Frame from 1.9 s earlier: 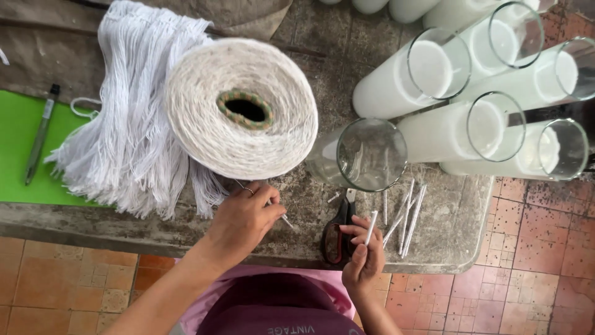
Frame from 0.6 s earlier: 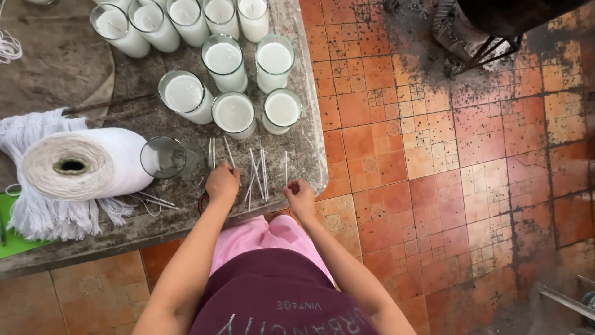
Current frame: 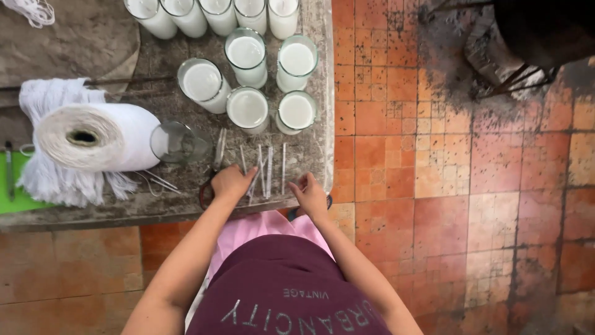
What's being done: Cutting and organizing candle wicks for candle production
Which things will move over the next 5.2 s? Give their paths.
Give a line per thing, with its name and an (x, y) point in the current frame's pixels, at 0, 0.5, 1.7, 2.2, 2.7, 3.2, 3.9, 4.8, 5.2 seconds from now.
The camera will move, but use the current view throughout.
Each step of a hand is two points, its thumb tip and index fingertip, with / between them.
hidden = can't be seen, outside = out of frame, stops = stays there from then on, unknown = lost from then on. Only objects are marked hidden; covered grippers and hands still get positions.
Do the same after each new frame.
long waxed white wick: hidden hidden outside outside outside outside outside (470, 308) (299, 320)
left hand: (254, 168)/(240, 179) (371, 227)/(363, 230) outside outside outside outside outside (470, 247)/(458, 246) (344, 246)/(337, 243)
right hand: (289, 185)/(300, 185) (429, 270)/(428, 273) (481, 194)/(474, 195) outside outside outside outside (469, 238)/(455, 236) (333, 194)/(328, 184)

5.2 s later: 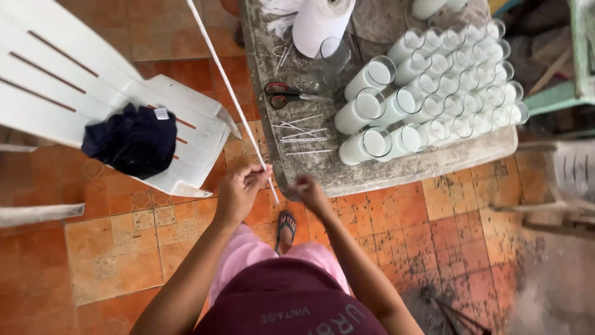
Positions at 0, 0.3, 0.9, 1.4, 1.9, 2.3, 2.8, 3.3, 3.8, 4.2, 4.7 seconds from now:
short white wick: (308, 153) (317, 152) (341, 122) (335, 97) (307, 105) (296, 111) (277, 110) (266, 110) (267, 110) (271, 114) (287, 103)
long waxed white wick: (232, 98) (295, 14) outside (406, 53) (343, 70) (334, 73) (330, 77) (321, 56) (322, 62) (312, 41) (323, 65)
left hand: (272, 174)/(271, 168) (285, 123)/(286, 117) (348, 69)/(356, 65) (344, 89)/(354, 85) (273, 92)/(304, 80) (273, 93)/(295, 84) (296, 76)/(298, 77) (289, 90)/(284, 87) (291, 97)/(289, 97) (299, 92)/(303, 96) (306, 92)/(306, 96)
right hand: (289, 187)/(296, 183) (306, 150)/(326, 155) (327, 126)/(330, 123) (327, 96)/(322, 93) (295, 102)/(303, 100) (287, 109)/(292, 110) (262, 109)/(270, 107) (252, 113)/(257, 109) (254, 111)/(260, 108) (263, 110)/(268, 112) (283, 101)/(288, 101)

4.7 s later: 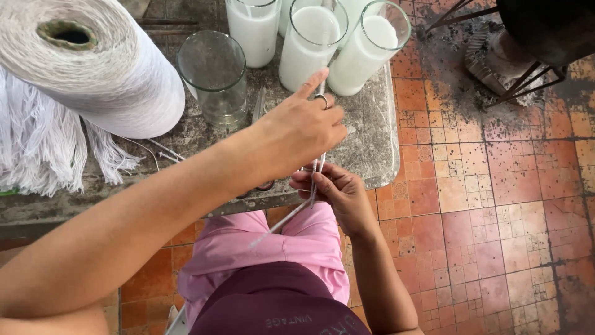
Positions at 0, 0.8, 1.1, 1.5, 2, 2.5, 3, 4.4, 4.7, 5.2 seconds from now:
black and red scissors: (258, 114) (258, 114) (258, 114) (258, 114) (258, 114) (258, 114) hidden (276, 184) (277, 182) (269, 195)
short white wick: (318, 167) (326, 158) (322, 161) (321, 174) (306, 208) (307, 205) (337, 178) (335, 150) (336, 151) (334, 144)
long waxed white wick: (323, 88) (331, 97) (328, 97) (323, 100) (262, 132) (265, 125) (302, 105) (358, 125) (362, 122) (265, 90)
left hand: (315, 132)/(328, 135) (297, 211)/(292, 208) (309, 207)/(291, 204) (311, 213)/(297, 216) (279, 161)/(276, 172) (286, 164)/(284, 170) (304, 136)/(312, 120) (267, 218)/(271, 216) (269, 214)/(276, 215) (255, 228)/(269, 228)
right hand: (313, 174)/(303, 163) (322, 166)/(306, 159) (316, 171)/(303, 165) (316, 186)/(304, 180) (310, 231)/(298, 233) (311, 224)/(297, 224) (335, 193)/(320, 183) (326, 154)/(325, 148) (324, 153)/(324, 149) (335, 153)/(330, 143)

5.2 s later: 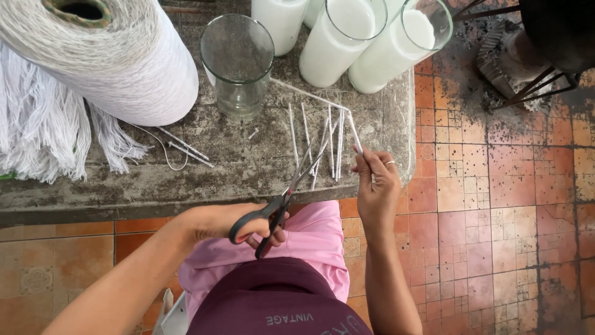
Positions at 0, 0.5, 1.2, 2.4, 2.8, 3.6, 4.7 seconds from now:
black and red scissors: (286, 195) (284, 176) (268, 180) (290, 193) (278, 197) (254, 170) (288, 141)
short white wick: (359, 147) (335, 166) (348, 152) (368, 132) (307, 115) (351, 118) (382, 146)
long waxed white wick: (321, 99) (292, 129) (271, 122) stops
left hand: (273, 231)/(285, 230) (270, 205)/(264, 202) (257, 208)/(260, 201) (272, 235)/(307, 219) (262, 232)/(268, 256) (271, 219)/(262, 181) (308, 177)/(322, 154)
right hand: (359, 157)/(355, 146) (343, 172)/(335, 162) (351, 162)/(347, 157) (360, 148)/(346, 149) (309, 131)/(298, 138) (348, 131)/(336, 138) (378, 160)/(366, 169)

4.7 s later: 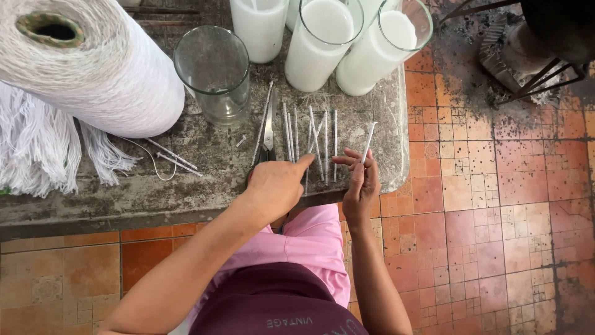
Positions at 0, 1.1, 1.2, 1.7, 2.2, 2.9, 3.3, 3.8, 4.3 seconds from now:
short white wick: (366, 149) (295, 168) (307, 162) (317, 150) (317, 159) (316, 175) (313, 174) (323, 173) (314, 204)
long waxed white wick: (263, 121) (246, 125) (245, 131) (300, 152) (316, 166) (306, 179) (314, 174) (327, 170) (309, 203)
left hand: (294, 183)/(308, 159) (238, 151)/(237, 136) (233, 160)/(230, 137) (264, 184)/(271, 166) (304, 200)/(302, 189) (305, 183)/(303, 169) (312, 183)/(307, 162) (320, 225)/(320, 190) (298, 177)/(308, 145)
right hand: (362, 164)/(351, 173) (296, 181)/(285, 186) (302, 177)/(291, 174) (311, 163)/(302, 152) (312, 167)/(309, 158) (314, 188)/(302, 172) (308, 190)/(302, 168) (318, 191)/(311, 175) (316, 228)/(303, 215)

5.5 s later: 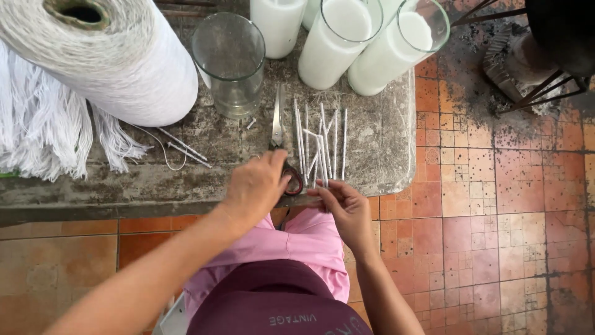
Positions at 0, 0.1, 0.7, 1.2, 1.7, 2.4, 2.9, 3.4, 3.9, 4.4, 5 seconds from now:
black and red scissors: (277, 147) (270, 149) (237, 190) (240, 165) (237, 164) (244, 167) (264, 139) stops
short white wick: (324, 166) (320, 157) (321, 141) (294, 157) (302, 146) (322, 137) (328, 154) (342, 151) (341, 153) (330, 164) (356, 143)
long waxed white wick: (320, 158) (317, 152) (319, 135) (289, 150) (297, 142) (322, 134) (327, 152) (342, 150) (340, 151) (328, 162) (308, 154)
left hand: (288, 184)/(282, 160) (273, 181)/(269, 162) (234, 227)/(238, 213) (235, 204)/(236, 200) (236, 197)/(238, 210) (255, 202)/(242, 197) (314, 143)/(325, 120) (331, 200)/(341, 154) (331, 198)/(334, 161) (327, 170)/(327, 149) (312, 152)/(315, 153)
right hand: (320, 191)/(316, 180) (320, 180)/(318, 173) (336, 162)/(333, 148) (323, 169)/(308, 158) (334, 159)/(317, 150) (329, 159)/(323, 151) (324, 172)/(318, 166) (339, 166)/(335, 160) (333, 176)/(332, 168) (321, 186)/(321, 178) (354, 162)/(350, 160)

